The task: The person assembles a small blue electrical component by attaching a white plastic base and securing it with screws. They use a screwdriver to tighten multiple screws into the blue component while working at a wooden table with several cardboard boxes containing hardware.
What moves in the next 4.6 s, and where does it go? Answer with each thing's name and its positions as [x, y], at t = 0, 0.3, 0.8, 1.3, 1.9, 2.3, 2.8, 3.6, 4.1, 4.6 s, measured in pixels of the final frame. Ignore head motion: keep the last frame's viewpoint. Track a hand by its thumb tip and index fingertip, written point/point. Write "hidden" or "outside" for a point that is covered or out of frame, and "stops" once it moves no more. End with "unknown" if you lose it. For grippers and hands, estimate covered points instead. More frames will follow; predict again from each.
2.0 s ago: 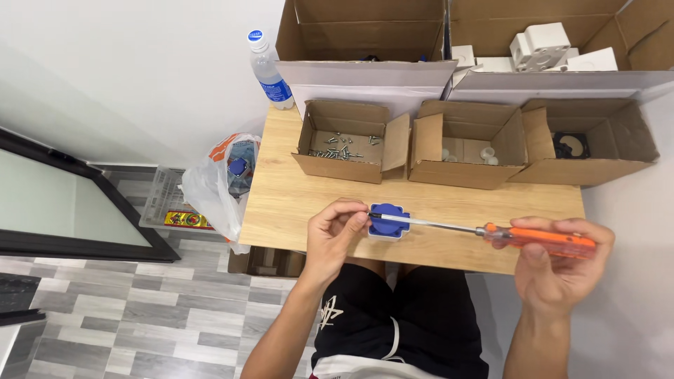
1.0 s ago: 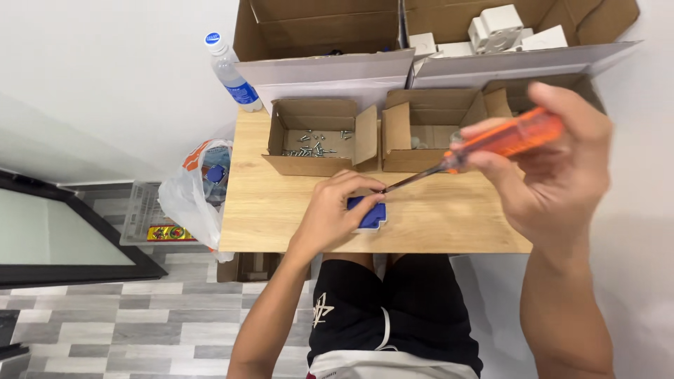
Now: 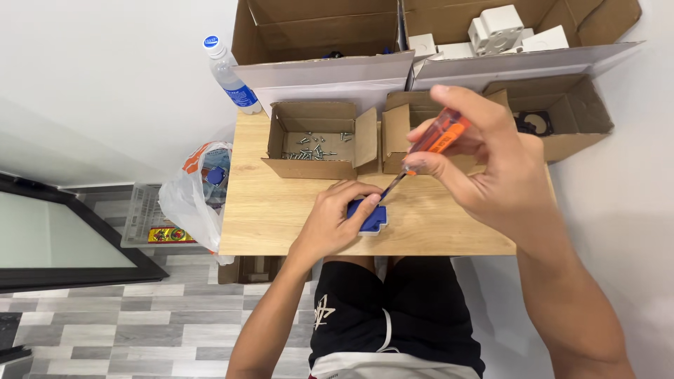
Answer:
orange-handled screwdriver: [413, 166] [401, 165] [383, 157] [380, 152] [375, 155] [377, 153] [381, 154] [382, 159] [384, 160] [377, 162]
blue socket with white base: [369, 216] [369, 216] [367, 216] [365, 214] [365, 215] [366, 214] [365, 214] [364, 215] [360, 209] [358, 205]
left hand: [377, 198]/[380, 197] [376, 202]/[379, 194] [387, 229]/[376, 195] [386, 229]/[374, 194] [386, 230]/[374, 194] [386, 229]/[375, 195] [385, 229]/[374, 195] [383, 227]/[375, 192] [370, 221]/[368, 190] [364, 216]/[362, 192]
right hand: [410, 161]/[438, 95] [388, 167]/[411, 90] [385, 137]/[377, 92] [369, 129]/[374, 82] [369, 129]/[358, 84] [372, 126]/[360, 85] [381, 128]/[364, 82] [369, 139]/[365, 89] [370, 143]/[368, 89] [385, 140]/[361, 83]

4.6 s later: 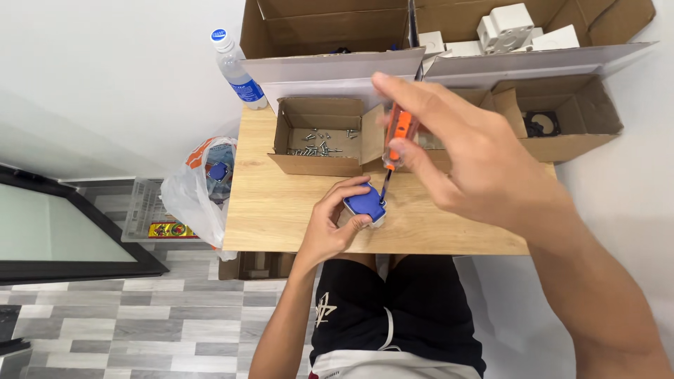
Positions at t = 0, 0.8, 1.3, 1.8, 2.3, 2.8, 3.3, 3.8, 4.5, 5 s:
orange-handled screwdriver: [392, 161] [387, 162] [388, 163] [391, 165] [392, 167] [391, 166] [390, 166] [387, 164] [432, 133] [411, 127]
left hand: [371, 216]/[370, 191] [372, 217]/[370, 191] [372, 216]/[370, 191] [373, 217]/[370, 192] [372, 216]/[370, 191] [372, 216]/[370, 191] [373, 217]/[371, 192] [373, 217]/[370, 191] [374, 214]/[371, 191] [386, 225]/[371, 192]
right hand: [401, 139]/[379, 81] [390, 134]/[372, 82] [389, 137]/[370, 96] [370, 150]/[379, 102] [371, 143]/[382, 104] [373, 157]/[382, 102] [371, 144]/[383, 103] [374, 145]/[379, 103] [464, 82]/[486, 31] [455, 123]/[474, 110]

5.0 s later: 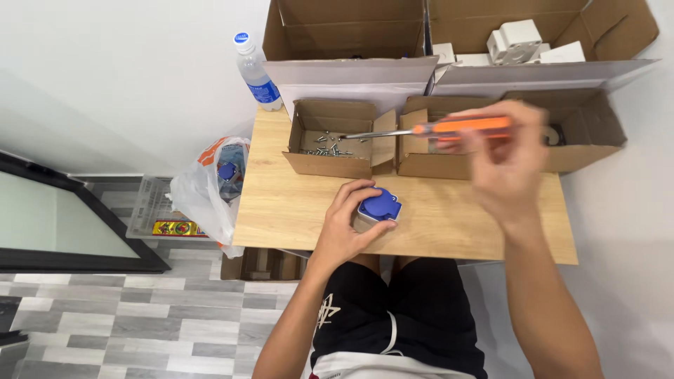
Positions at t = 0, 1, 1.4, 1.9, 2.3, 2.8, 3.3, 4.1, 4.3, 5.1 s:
orange-handled screwdriver: [423, 131] [398, 113] [470, 175] [457, 196] [457, 197] [458, 197] [459, 198] [444, 198] [450, 197] [428, 195]
small metal screw: hidden [330, 120] [348, 181] [342, 208] [344, 209] [348, 209] [351, 213] [358, 214] [360, 224] [376, 219]
left hand: [394, 225]/[381, 193] [392, 224]/[377, 190] [349, 207]/[342, 191] [352, 210]/[349, 202] [357, 212]/[353, 203] [360, 212]/[356, 204] [364, 220]/[361, 208] [369, 218]/[365, 206] [380, 231]/[366, 197] [388, 227]/[381, 193]
right hand: [465, 128]/[485, 116] [426, 113]/[445, 96] [533, 176]/[556, 165] [514, 193]/[532, 180] [513, 197]/[530, 182] [512, 194]/[533, 178] [518, 201]/[530, 184] [495, 203]/[520, 162] [500, 194]/[544, 155] [458, 193]/[477, 149]

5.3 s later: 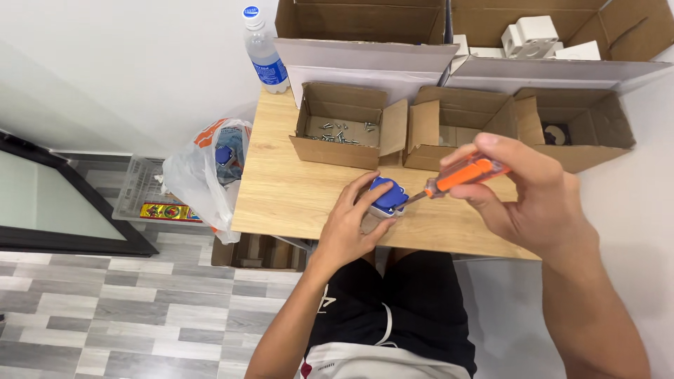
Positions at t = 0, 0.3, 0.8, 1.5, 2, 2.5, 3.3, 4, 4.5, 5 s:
orange-handled screwdriver: [434, 188] [421, 181] [419, 181] [425, 178] [423, 173] [428, 172] [427, 174] [423, 179] stops
right hand: [457, 188]/[479, 141] [424, 175]/[435, 130] [418, 171]/[446, 131] [439, 159]/[451, 106] [422, 168]/[444, 110] [416, 158]/[447, 105] [430, 157]/[450, 107] [415, 172]/[438, 122] [438, 169]/[430, 131] [429, 173]/[433, 121]

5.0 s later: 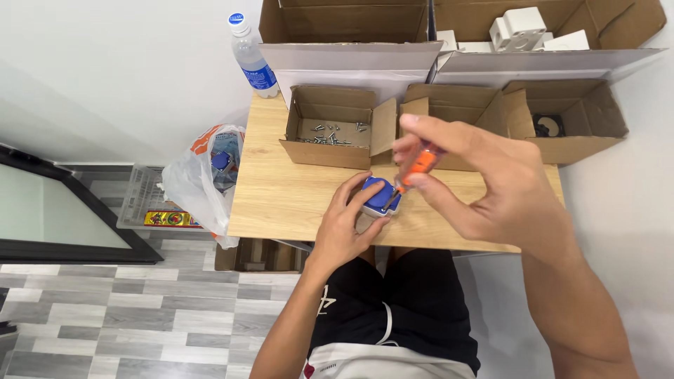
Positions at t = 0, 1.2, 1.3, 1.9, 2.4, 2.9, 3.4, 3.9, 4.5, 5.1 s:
orange-handled screwdriver: [404, 181] [403, 176] [403, 177] [403, 175] [407, 175] [399, 175] [402, 177] [468, 172] [510, 175] [409, 130]
right hand: [410, 172]/[409, 121] [394, 175]/[404, 113] [395, 178]/[404, 118] [389, 171]/[411, 121] [385, 173]/[410, 123] [393, 175]/[398, 120] [389, 177]/[404, 129] [508, 174]/[606, 129] [559, 189]/[553, 187] [423, 134]/[435, 123]

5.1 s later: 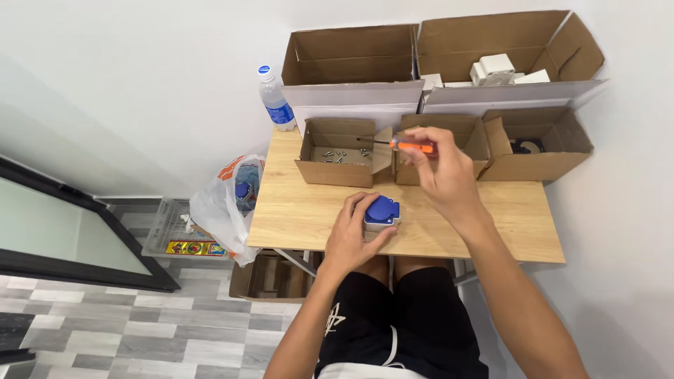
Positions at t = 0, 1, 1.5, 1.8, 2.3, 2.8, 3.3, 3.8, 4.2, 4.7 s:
orange-handled screwdriver: [397, 144] [434, 150] [447, 152] [442, 150] [452, 195] [447, 202] [448, 203] [449, 209] [449, 216] [445, 196]
small metal screw: hidden [350, 147] [368, 135] [366, 133] [354, 188] [345, 201] [344, 201] [346, 199] [345, 202] [354, 203]
left hand: [394, 231]/[377, 195] [384, 225]/[365, 191] [377, 216]/[364, 192] [375, 216]/[362, 193] [347, 195]/[343, 172] [348, 205]/[350, 197] [349, 205]/[351, 197] [349, 205]/[351, 198] [350, 208]/[352, 202] [358, 212]/[360, 205]
right hand: [407, 147]/[417, 138] [482, 151]/[486, 143] [490, 156]/[494, 153] [488, 155]/[491, 151] [503, 192]/[494, 187] [493, 197]/[486, 196] [497, 200]/[490, 197] [505, 217]/[501, 209] [508, 231]/[503, 222] [506, 200]/[506, 180]

